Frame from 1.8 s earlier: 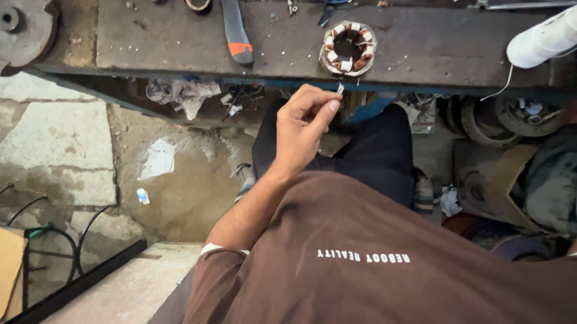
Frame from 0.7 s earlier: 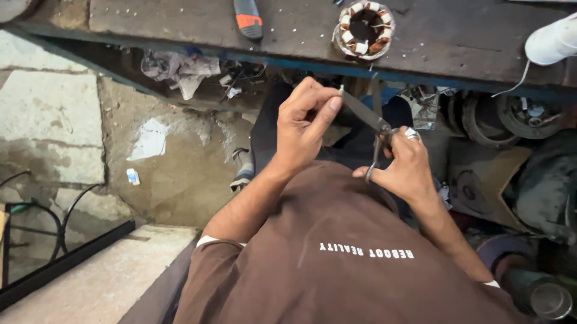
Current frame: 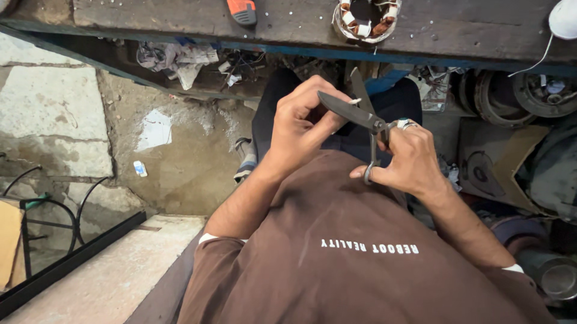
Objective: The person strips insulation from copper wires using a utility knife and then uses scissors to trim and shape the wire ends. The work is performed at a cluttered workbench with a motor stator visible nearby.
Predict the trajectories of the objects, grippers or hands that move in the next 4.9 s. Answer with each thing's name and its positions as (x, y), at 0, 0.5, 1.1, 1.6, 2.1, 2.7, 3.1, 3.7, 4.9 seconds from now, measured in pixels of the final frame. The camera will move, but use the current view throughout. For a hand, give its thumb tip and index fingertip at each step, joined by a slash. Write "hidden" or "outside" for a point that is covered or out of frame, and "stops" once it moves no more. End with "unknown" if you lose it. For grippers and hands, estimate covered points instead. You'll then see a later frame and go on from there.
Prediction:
short wire piece with white insulation: (354, 102) (357, 111) (350, 113) (346, 129) (347, 122) (350, 129) (348, 127) (353, 125) (355, 104)
silver steel scissors: (375, 123) (372, 131) (367, 134) (364, 143) (364, 144) (360, 145) (361, 145) (366, 144) (367, 130)
left hand: (344, 108)/(348, 101) (343, 118)/(347, 110) (336, 124)/(339, 120) (331, 135)/(337, 125) (334, 134)/(335, 128) (336, 142)/(338, 130) (332, 139)/(338, 127) (339, 137)/(342, 127) (344, 112)/(347, 106)
right hand: (352, 178)/(391, 154) (352, 182)/(387, 158) (352, 183)/(380, 157) (352, 195)/(380, 165) (351, 193)/(376, 169) (349, 195)/(376, 166) (348, 195)/(369, 163) (354, 195)/(380, 164) (346, 185)/(375, 148)

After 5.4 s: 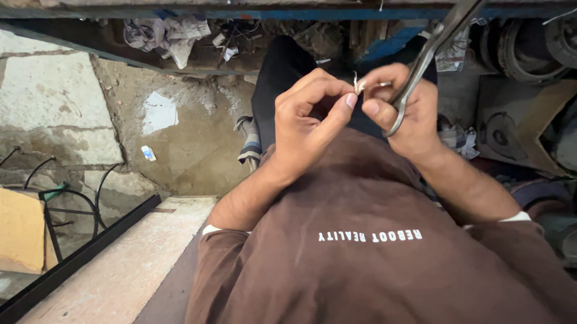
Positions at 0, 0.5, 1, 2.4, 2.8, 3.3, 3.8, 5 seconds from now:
short wire piece with white insulation: (358, 86) (358, 90) (356, 92) (365, 79) (362, 88) (363, 96) (364, 98) (365, 104)
silver steel scissors: (438, 34) (433, 22) (409, 34) (485, 53) (450, 41) (429, 30) (443, 39) (445, 0)
right hand: (369, 106)/(368, 93) (367, 88)/(371, 90) (366, 97)/(366, 103) (389, 81)/(395, 73) (371, 89)/(372, 85) (372, 97)/(368, 95) (369, 100)/(369, 93) (374, 100)/(375, 100)

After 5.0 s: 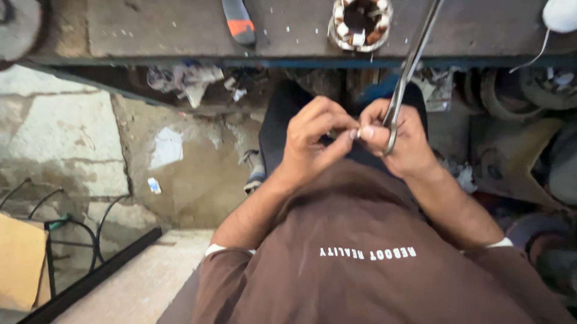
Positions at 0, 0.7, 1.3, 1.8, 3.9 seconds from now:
short wire piece with white insulation: (357, 133) (361, 130) outside outside hidden
silver steel scissors: (416, 52) (434, 58) outside outside outside
left hand: (353, 132)/(353, 124) (349, 131)/(349, 126) (294, 5)/(295, 8) outside outside
right hand: (366, 130)/(366, 129) (368, 121)/(369, 122) (439, 19)/(458, 22) (475, 4)/(475, 0) outside

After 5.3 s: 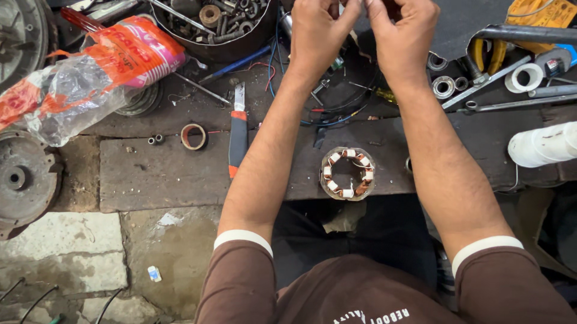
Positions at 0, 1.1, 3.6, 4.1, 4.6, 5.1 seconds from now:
left hand: outside/(344, 8) (355, 1)/(342, 10) (348, 10)/(344, 30) (339, 4)/(341, 9) (292, 35)/(295, 42) (259, 161)/(259, 162)
right hand: outside/(374, 4) (366, 6)/(367, 9) (362, 26)/(362, 22) (349, 24)/(353, 20) outside outside

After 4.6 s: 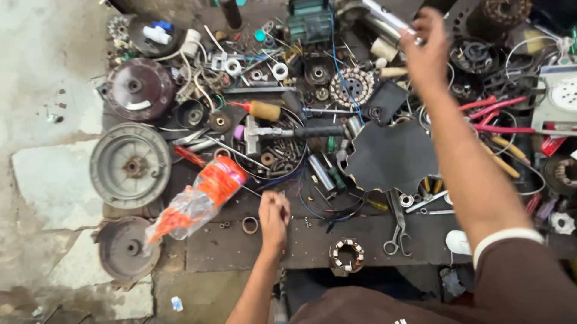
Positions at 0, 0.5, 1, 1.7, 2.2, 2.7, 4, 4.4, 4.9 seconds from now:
large dark scissors: hidden hidden outside (305, 271) outside outside outside outside outside
left hand: (277, 197)/(279, 201) (252, 281)/(253, 282) (217, 312)/(217, 314) (222, 305)/(224, 303) outside outside outside outside outside
right hand: (400, 30)/(415, 14) outside outside (312, 297)/(305, 282) outside outside outside outside outside

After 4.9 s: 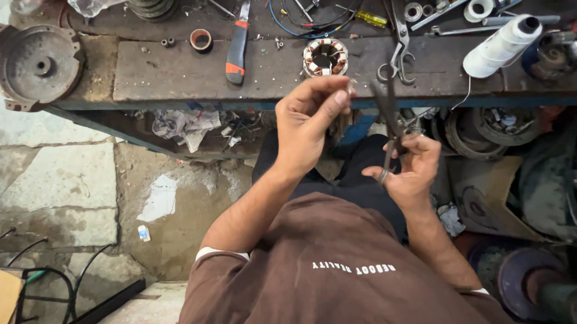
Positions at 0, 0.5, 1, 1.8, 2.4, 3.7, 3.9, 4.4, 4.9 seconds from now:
short wire piece with white insulation: (352, 86) (375, 123) (364, 124) (356, 107) (343, 82) (360, 110) (358, 113) (356, 114) hidden
large dark scissors: (392, 124) (400, 84) (394, 79) (401, 118) (406, 135) (365, 147) stops
left hand: (343, 96)/(345, 80) (363, 122)/(365, 117) (356, 124)/(355, 118) (343, 106)/(345, 102) (335, 89)/(334, 86) (354, 120)/(353, 115) (351, 119)/(351, 115) (351, 122)/(350, 119) (341, 131)/(343, 122)
right hand: (366, 174)/(408, 143) (373, 139)/(408, 124) (370, 124)/(396, 114) (374, 166)/(411, 143) (379, 176)/(410, 157) (370, 208)/(366, 169) (371, 208)/(367, 169) (368, 209)/(364, 171) (379, 211)/(366, 173)

